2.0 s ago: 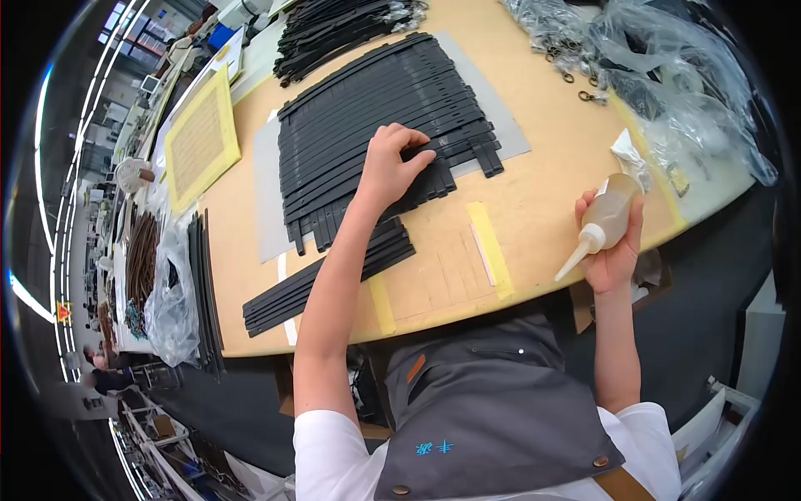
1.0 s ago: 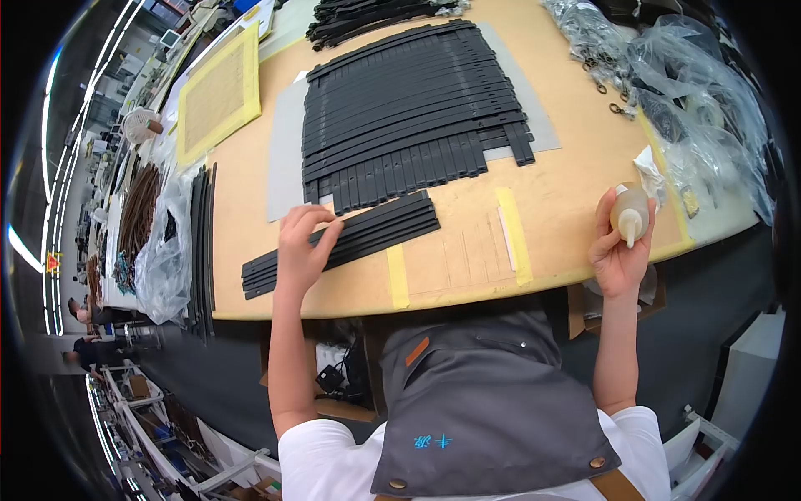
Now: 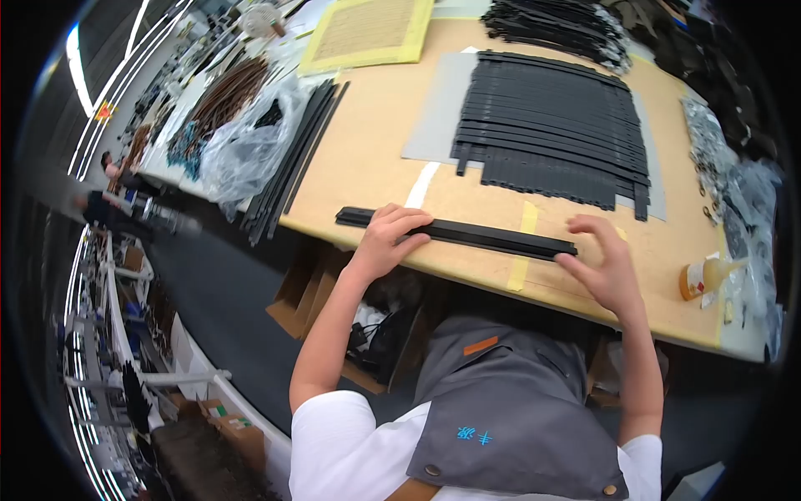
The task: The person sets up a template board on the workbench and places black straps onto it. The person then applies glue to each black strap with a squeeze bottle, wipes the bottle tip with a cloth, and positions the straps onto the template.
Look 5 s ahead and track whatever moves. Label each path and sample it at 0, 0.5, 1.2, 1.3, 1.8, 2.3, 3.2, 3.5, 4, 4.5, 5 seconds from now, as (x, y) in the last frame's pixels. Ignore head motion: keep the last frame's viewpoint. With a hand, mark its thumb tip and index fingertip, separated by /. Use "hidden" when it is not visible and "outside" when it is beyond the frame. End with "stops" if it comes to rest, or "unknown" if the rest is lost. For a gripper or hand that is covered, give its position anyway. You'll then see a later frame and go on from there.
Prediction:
left hand: (424, 238)/(425, 220) (425, 224)/(425, 201) (412, 139)/(406, 149) (412, 142)/(408, 149) (405, 143)/(396, 148) (313, 326)/(309, 322) (416, 233)/(419, 201) (421, 237)/(425, 202) (415, 230)/(427, 204) (411, 218)/(423, 194) (390, 195)/(400, 171)
right hand: (565, 257)/(575, 227) (568, 233)/(574, 213) (661, 175)/(669, 185) (661, 175)/(666, 186) (664, 186)/(667, 187) (661, 269)/(664, 258) (646, 279)/(647, 280) (635, 287)/(641, 300) (633, 279)/(642, 290) (627, 249)/(635, 263) (434, 31)/(438, 43)

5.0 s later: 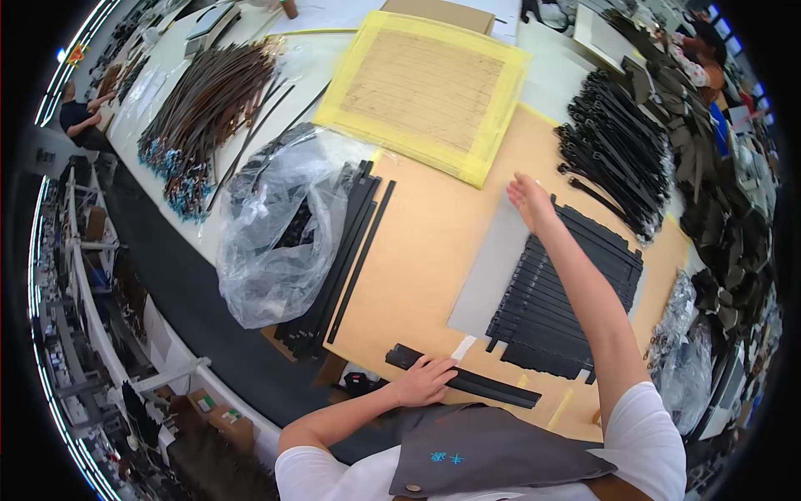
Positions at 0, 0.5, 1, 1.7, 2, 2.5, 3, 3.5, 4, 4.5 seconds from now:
yellow-edged template board: (423, 95) (417, 87) (325, 169) (283, 234) stops
flat brown cardboard box: (438, 14) (438, 14) (438, 14) (438, 14) (438, 14) (417, 65) (303, 55) (288, 64) stops
left hand: (445, 388)/(455, 371) (414, 190)/(417, 184) (295, 263)/(281, 241) (265, 253)/(247, 235) (401, 169)/(417, 150) (330, 135)/(325, 122) (338, 140)/(333, 122) (322, 137)/(314, 123) (363, 136)/(368, 126) (465, 162)/(472, 154)
right hand: (518, 172)/(512, 177) (499, 109)/(489, 113) (390, 241)/(377, 238) (487, 136)/(482, 146) (476, 72)/(477, 85) (461, 59)/(459, 68) (348, 57)/(363, 67) (430, 153)/(437, 145) (482, 193)/(478, 185) (599, 218)/(594, 215)

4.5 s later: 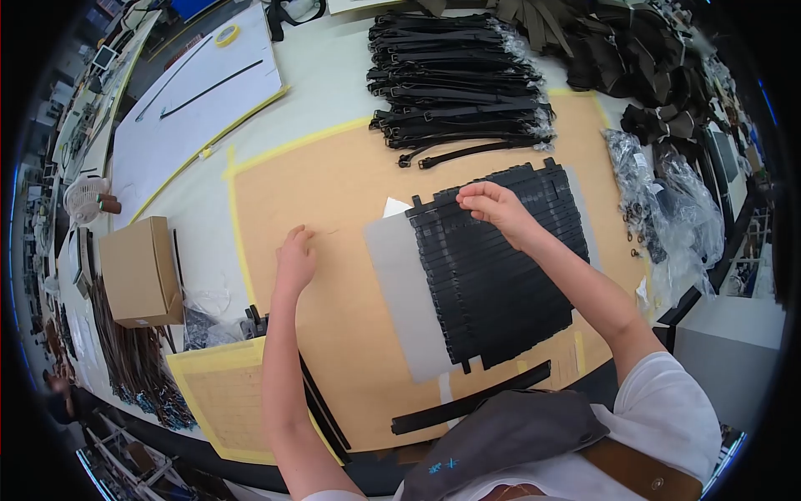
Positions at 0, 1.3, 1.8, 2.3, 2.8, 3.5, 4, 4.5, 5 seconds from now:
grey board stacked with black straps: (493, 266) (497, 265) (482, 271) (417, 283) (378, 279) (332, 259) (298, 243) (275, 231) (274, 228)
left hand: (309, 250)/(310, 234) (401, 335)/(398, 333) (368, 323)/(370, 323) (288, 306)/(285, 304) (243, 271)/(241, 268) (212, 228)/(210, 225) (184, 229)/(182, 228) (171, 250)/(172, 251) (168, 260)/(168, 261)
right hand: (467, 199)/(462, 195) (597, 244)/(595, 245) (582, 269)/(578, 271) (528, 300)/(522, 299) (482, 320)/(474, 317) (421, 319)/(414, 317) (370, 283)/(366, 281) (342, 241)/(342, 241) (335, 186)/(338, 192)

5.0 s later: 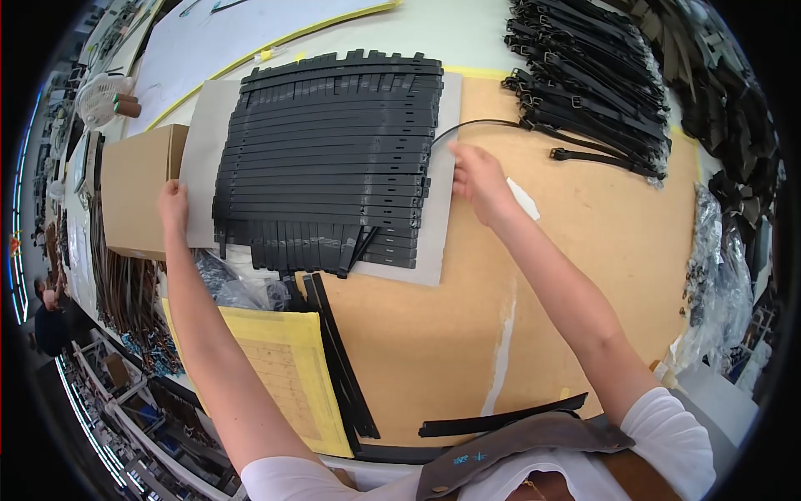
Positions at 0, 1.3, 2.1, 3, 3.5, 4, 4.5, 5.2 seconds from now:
grey board stacked with black straps: (325, 165) (333, 166) (312, 185) stops
single black strap: (461, 125) (457, 133) (195, 365) (295, 262) (291, 264) (278, 192) (272, 216) (274, 230)
left hand: (182, 183)/(182, 184) (209, 201)/(194, 187) (430, 255)/(434, 236) (285, 227)/(292, 230) (270, 235)/(276, 237) (239, 229)/(250, 215) (248, 236)/(255, 227) (247, 246)/(254, 234)
right hand: (453, 144)/(447, 151) (508, 81)/(506, 83) (261, 196)/(270, 185) (404, 246)/(397, 241) (399, 264)/(394, 257) (404, 261)/(393, 250) (377, 239)/(370, 237) (353, 237)/(342, 236)

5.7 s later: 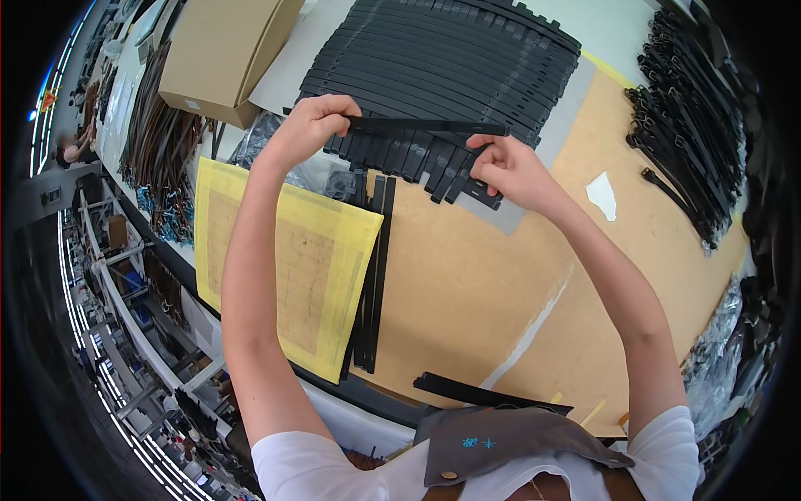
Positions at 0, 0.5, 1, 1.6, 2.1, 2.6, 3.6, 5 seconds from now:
yellow-edged template board: (284, 263) (284, 263) (284, 263) (284, 263) (284, 263) (284, 263) (252, 284) (625, 326)
single black strap: (394, 125) (397, 137) (412, 138) (423, 138) (423, 138) (423, 138) hidden hidden
left hand: (343, 123)/(350, 123) (370, 125)/(378, 122) (380, 119)/(389, 110) (462, 230)/(460, 215) (483, 227)/(483, 205) (515, 212)/(501, 186) (289, 360)/(291, 341) (516, 428)/(533, 415)
right hand: (483, 169)/(475, 151) (508, 189)/(502, 183) (533, 226)/(531, 220) (518, 237)/(520, 234) (527, 229)/(530, 226) (529, 226)/(531, 223) (520, 356)/(519, 347) (616, 395)/(610, 383)

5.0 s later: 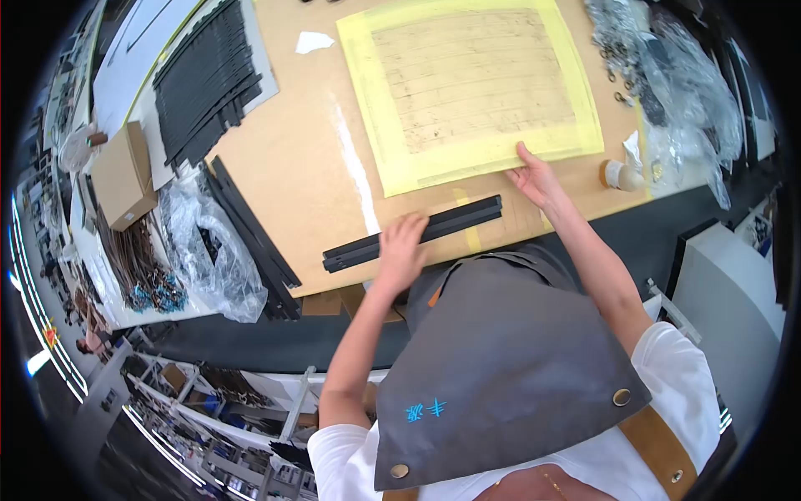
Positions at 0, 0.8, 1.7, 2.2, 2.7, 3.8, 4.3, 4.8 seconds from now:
yellow-edged template board: (469, 85) (443, 95) stops
clear plastic bag of black straps: (210, 248) (210, 248) (188, 262) (192, 259) (180, 270) (191, 266) stops
large bundle of black straps: (254, 235) (254, 235) (254, 235) (258, 233) (271, 225) (294, 226) (292, 221) (286, 225)
left hand: (426, 246)/(424, 220) (420, 256)/(422, 237) (158, 289)/(161, 289) (162, 291)/(165, 291) (177, 297)/(162, 300) (280, 273)/(252, 250) (276, 269)/(247, 247) (276, 273)/(248, 264)
right hand: (522, 143)/(508, 139) (446, 224)/(454, 221) (303, 242)/(309, 235) (257, 235)/(225, 258) (262, 242)/(237, 246) (291, 212)/(261, 208) (292, 211)/(264, 205) (271, 215)/(261, 213)

